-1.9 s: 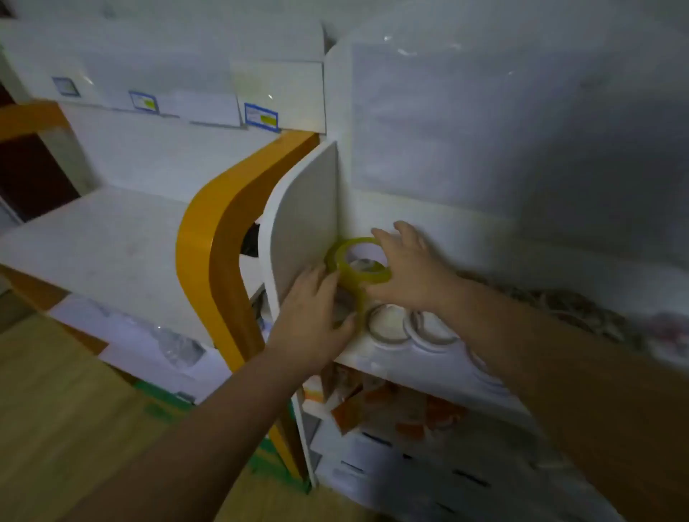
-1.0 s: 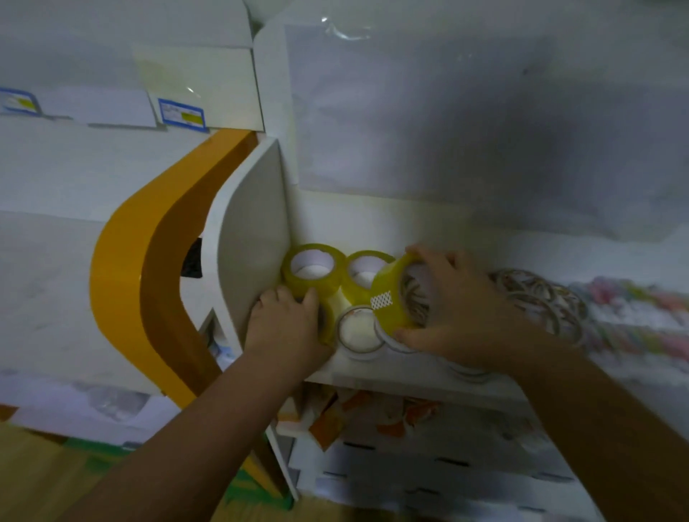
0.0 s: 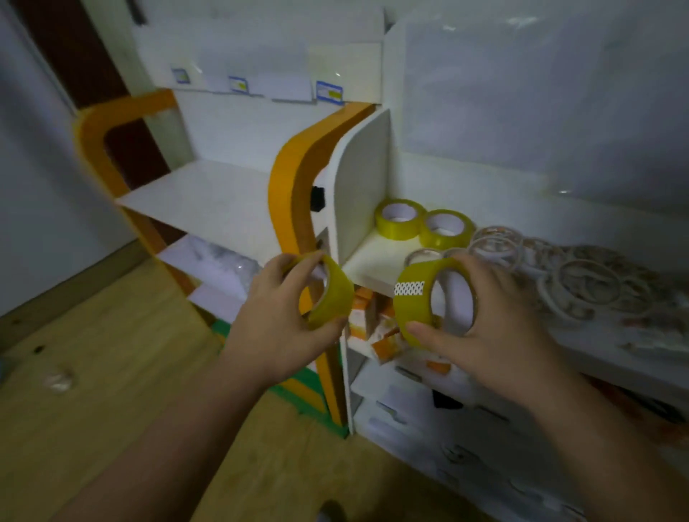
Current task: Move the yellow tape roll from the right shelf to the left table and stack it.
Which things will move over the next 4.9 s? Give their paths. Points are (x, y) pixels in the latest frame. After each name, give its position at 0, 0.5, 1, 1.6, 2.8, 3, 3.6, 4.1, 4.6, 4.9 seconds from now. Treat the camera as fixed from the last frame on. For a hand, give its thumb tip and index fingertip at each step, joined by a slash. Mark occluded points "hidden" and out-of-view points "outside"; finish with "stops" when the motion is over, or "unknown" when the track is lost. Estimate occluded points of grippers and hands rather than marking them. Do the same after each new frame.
yellow tape roll: (434, 301) (257, 270) (166, 235) (190, 178) (222, 175) (219, 170) (206, 147) (207, 154) stops
yellow tape roll: (327, 293) (148, 278) (83, 235) (118, 179) (219, 166) (215, 165) (210, 172) stops
left hand: (344, 317)/(318, 247) (145, 295)/(121, 247) (69, 246)/(52, 207) (113, 184)/(103, 153) (210, 168)/(208, 146) (207, 169)/(202, 143) (164, 170)/(153, 144) (165, 171)/(160, 147) (167, 167)/(166, 141) (177, 168)/(180, 141)
right hand: (411, 326)/(437, 264) (208, 294)/(247, 226) (123, 253)/(133, 204) (154, 185)/(181, 150) (184, 173)/(223, 143) (183, 169)/(216, 139) (181, 147)/(204, 122) (180, 154)/(205, 129) (195, 156)/(214, 138) (218, 175)/(237, 157)

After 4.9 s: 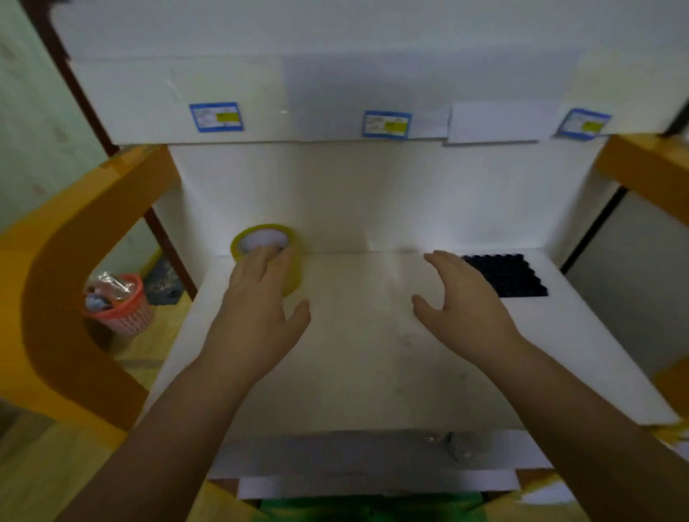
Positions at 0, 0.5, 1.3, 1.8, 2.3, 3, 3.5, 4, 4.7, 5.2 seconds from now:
yellow tape roll: hidden hidden (650, 267) (650, 267) (650, 267) (658, 268) (622, 268) (677, 276) outside outside
left hand: (303, 307)/(286, 250) (588, 395)/(558, 311) outside outside outside outside outside/(644, 236) outside outside outside
right hand: (413, 296)/(427, 252) outside outside outside outside outside outside outside outside outside

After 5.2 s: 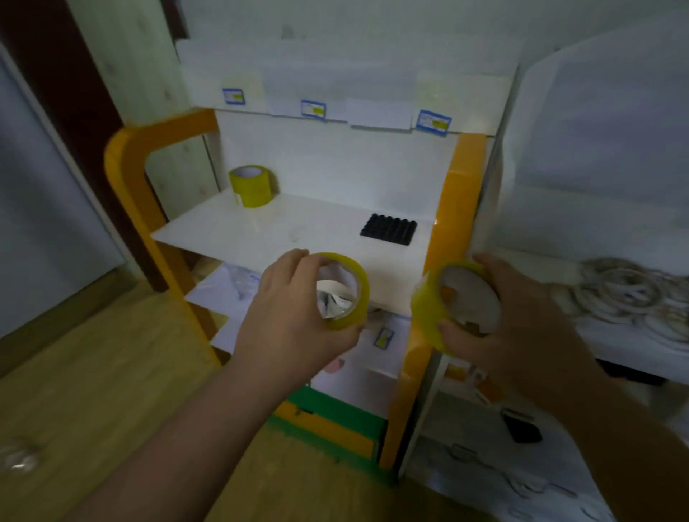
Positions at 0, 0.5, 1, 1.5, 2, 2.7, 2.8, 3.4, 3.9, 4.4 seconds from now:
yellow tape roll: (335, 291) (248, 276) (217, 225) (226, 212) (239, 214) (230, 221) stops
yellow tape roll: (458, 306) (344, 278) (291, 219) (280, 215) (258, 201) (226, 198) stops
left hand: (357, 324)/(331, 270) (269, 296)/(233, 252) (236, 235)/(206, 203) (230, 220)/(219, 193) (235, 221)/(228, 190) (205, 229)/(189, 186) (204, 229)/(189, 186) (204, 208)/(195, 160) (250, 219)/(260, 193) (354, 325)/(374, 278)
right hand: (429, 328)/(455, 263) (317, 294)/(354, 233) (271, 230)/(296, 189) (253, 219)/(288, 187) (229, 205)/(263, 173) (201, 198)/(229, 172) (200, 199)/(231, 175) (233, 188)/(255, 175) (299, 251)/(323, 224) (409, 375)/(444, 335)

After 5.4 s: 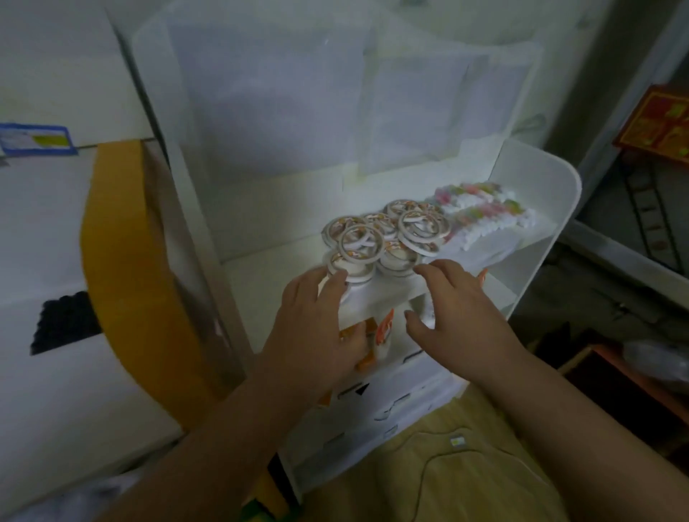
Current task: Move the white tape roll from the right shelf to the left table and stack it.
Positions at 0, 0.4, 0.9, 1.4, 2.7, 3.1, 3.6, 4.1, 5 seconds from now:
thin white tape roll: (342, 230) (342, 230) (342, 230) (347, 233) (323, 261) (292, 354) outside outside outside
thin white tape roll: (361, 243) (361, 243) (360, 244) (404, 210) (390, 228) (336, 286) outside outside outside
left hand: (364, 321)/(344, 270) (349, 290)/(325, 254) (357, 256)/(323, 230) (377, 233)/(344, 210) (366, 251)/(328, 213) (342, 344)/(285, 299) outside outside outside
right hand: (408, 311)/(415, 267) (370, 264)/(369, 224) (357, 261)/(342, 222) (405, 226)/(392, 184) (400, 248)/(368, 207) (346, 317)/(302, 267) outside outside outside

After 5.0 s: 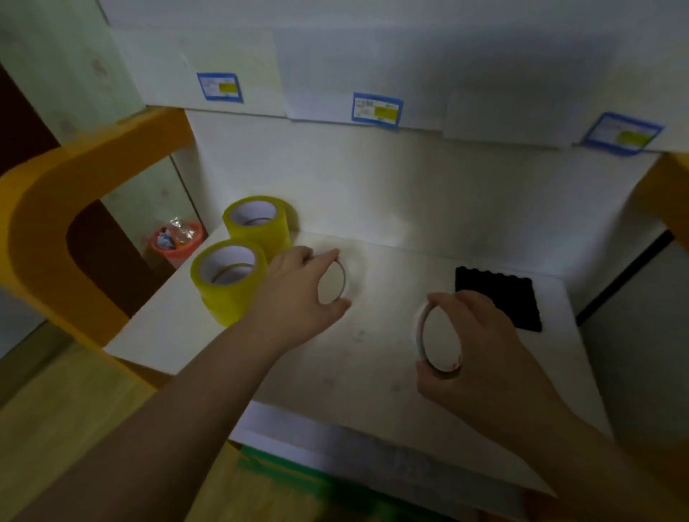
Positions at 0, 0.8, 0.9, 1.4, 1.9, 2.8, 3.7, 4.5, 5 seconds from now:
thin white tape roll: (328, 281) (364, 262) (356, 263) stops
thin white tape roll: (439, 338) (441, 325) (429, 311) (358, 253) (354, 259) (361, 260) stops
left hand: (350, 298)/(333, 248) (380, 275)/(361, 234) (372, 281)/(347, 235) (351, 317)/(327, 252) (347, 318)/(326, 256) (347, 312)/(349, 254) outside outside outside
right hand: (418, 369)/(427, 295) (411, 345)/(431, 281) (399, 330)/(422, 267) (341, 268)/(367, 220) (338, 280)/(355, 245) (424, 325)/(461, 277) outside outside outside

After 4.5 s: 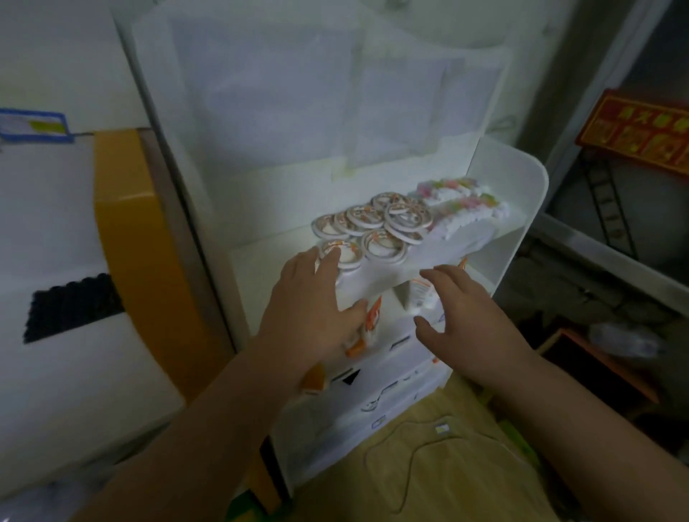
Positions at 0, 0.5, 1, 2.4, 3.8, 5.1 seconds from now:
thin white tape roll: (341, 255) (341, 255) (344, 252) (306, 248) (101, 517) outside
thin white tape roll: hidden hidden hidden (327, 247) (253, 433) outside
left hand: (366, 296)/(337, 239) (375, 269)/(350, 228) (371, 259)/(335, 229) (336, 252)/(296, 214) outside/(51, 465) outside
right hand: (413, 317)/(422, 266) (422, 283)/(426, 243) (419, 257)/(414, 224) (327, 270)/(298, 236) (252, 496)/(218, 383) outside

